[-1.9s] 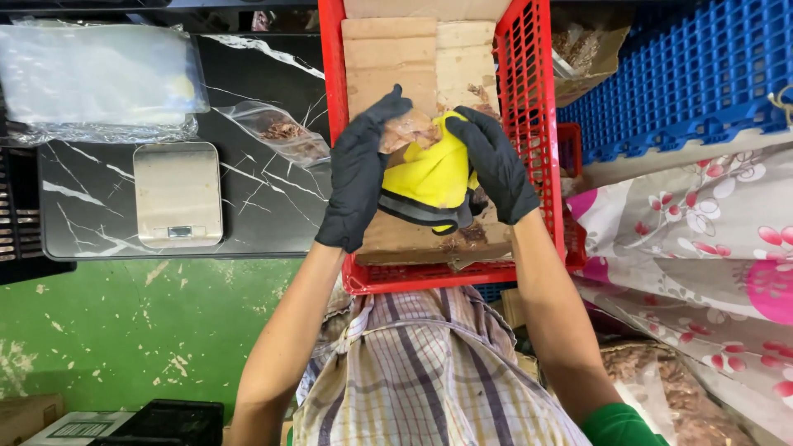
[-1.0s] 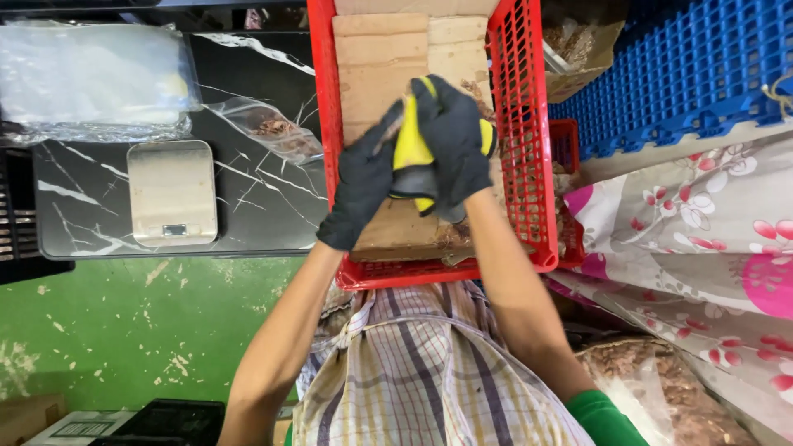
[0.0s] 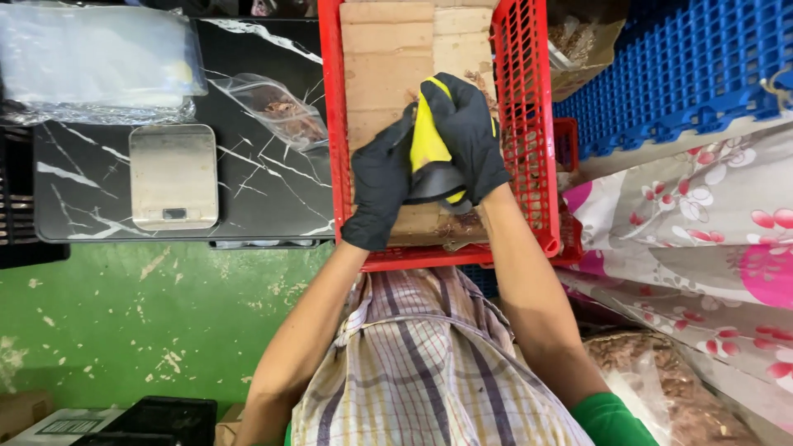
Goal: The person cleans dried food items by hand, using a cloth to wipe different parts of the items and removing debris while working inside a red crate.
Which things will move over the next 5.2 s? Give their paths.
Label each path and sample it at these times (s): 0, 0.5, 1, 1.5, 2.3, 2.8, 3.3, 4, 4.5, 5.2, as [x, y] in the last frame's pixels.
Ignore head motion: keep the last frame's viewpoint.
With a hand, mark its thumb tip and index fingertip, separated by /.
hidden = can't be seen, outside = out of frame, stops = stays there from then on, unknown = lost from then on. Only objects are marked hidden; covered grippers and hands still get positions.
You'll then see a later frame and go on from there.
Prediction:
yellow and gray cloth: [431, 149] [434, 148] [421, 168] [419, 155] [433, 143] [397, 107] stops
ragged pinkish dried fish piece: [413, 111] [411, 121] hidden hidden [410, 142] [420, 129] [438, 131] [418, 157] [427, 133] [425, 170]
left hand: [411, 133]/[413, 115] [410, 129]/[414, 109] [415, 122]/[414, 105] [416, 121]/[408, 94] [409, 152]/[411, 128] [415, 126]/[405, 82] [441, 132]/[437, 92] [413, 161]/[415, 124] [432, 133]/[427, 97] [442, 153]/[447, 131]
right hand: [426, 88]/[432, 80] [423, 82]/[432, 79] [408, 114]/[407, 107] [409, 100]/[410, 103] [440, 59]/[444, 89] [451, 93]/[449, 89] [461, 98]/[455, 107] [544, 48]/[530, 80] [423, 144]/[428, 132] [438, 154]/[440, 145]

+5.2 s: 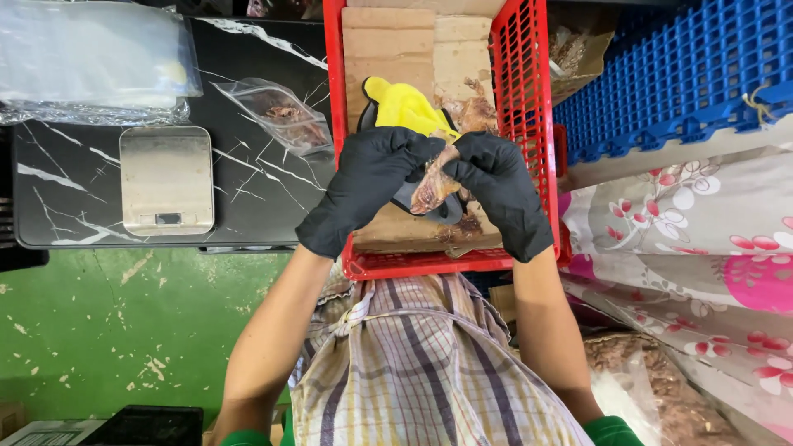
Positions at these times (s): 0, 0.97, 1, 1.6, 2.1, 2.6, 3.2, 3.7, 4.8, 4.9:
yellow and gray cloth: [408, 124] [408, 124] [408, 124] [419, 142] [430, 160] [429, 139] [430, 53] [409, 48] [421, 43] [427, 47]
ragged pinkish dried fish piece: [435, 181] [446, 179] [449, 180] [485, 135] [475, 142] [466, 149] [614, 168] hidden hidden hidden
oval pinkish dried fish piece: [476, 180] [476, 180] [476, 180] [476, 180] [476, 180] [476, 180] [476, 180] [486, 178] [520, 140] [517, 112]
left hand: [456, 166]/[459, 144] [451, 152]/[442, 138] [451, 149]/[444, 138] [436, 131]/[394, 92] [426, 93]/[426, 99] [422, 53]/[416, 72] [446, 20]/outside [480, 174]/[479, 171] [434, 55]/[424, 13] [430, 49]/[428, 40]
right hand: [444, 164]/[447, 156] [431, 158]/[432, 150] [428, 160]/[429, 150] [463, 135]/[469, 132] [429, 131]/[427, 131] [473, 154]/[480, 139] [612, 169]/[620, 166] [604, 169]/[606, 164] [544, 142]/[547, 141] [541, 116]/[533, 99]

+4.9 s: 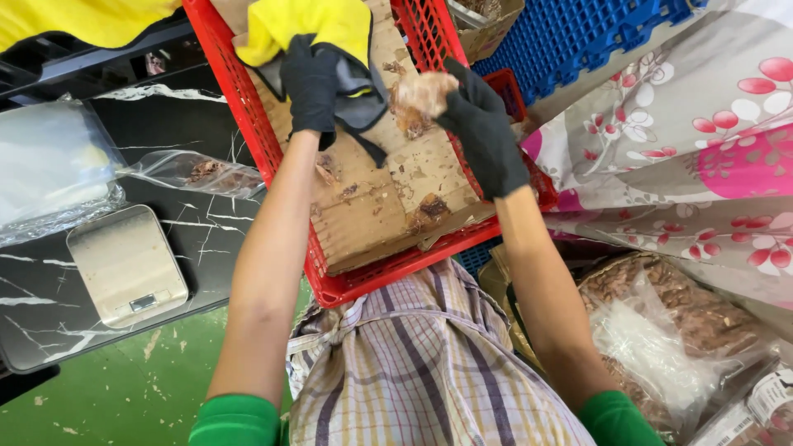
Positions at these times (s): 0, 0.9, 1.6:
yellow and gray cloth: [322, 52] [333, 70] [333, 70]
oval pinkish dried fish piece: [425, 94] [546, 99] hidden
small dried fish scrap: [326, 171] hidden [410, 151]
left hand: [325, 54]/[321, 45] [327, 143]/[329, 130] [411, 170]/[403, 152]
right hand: [448, 93]/[436, 76] [559, 96]/[569, 78] [406, 157]/[408, 141]

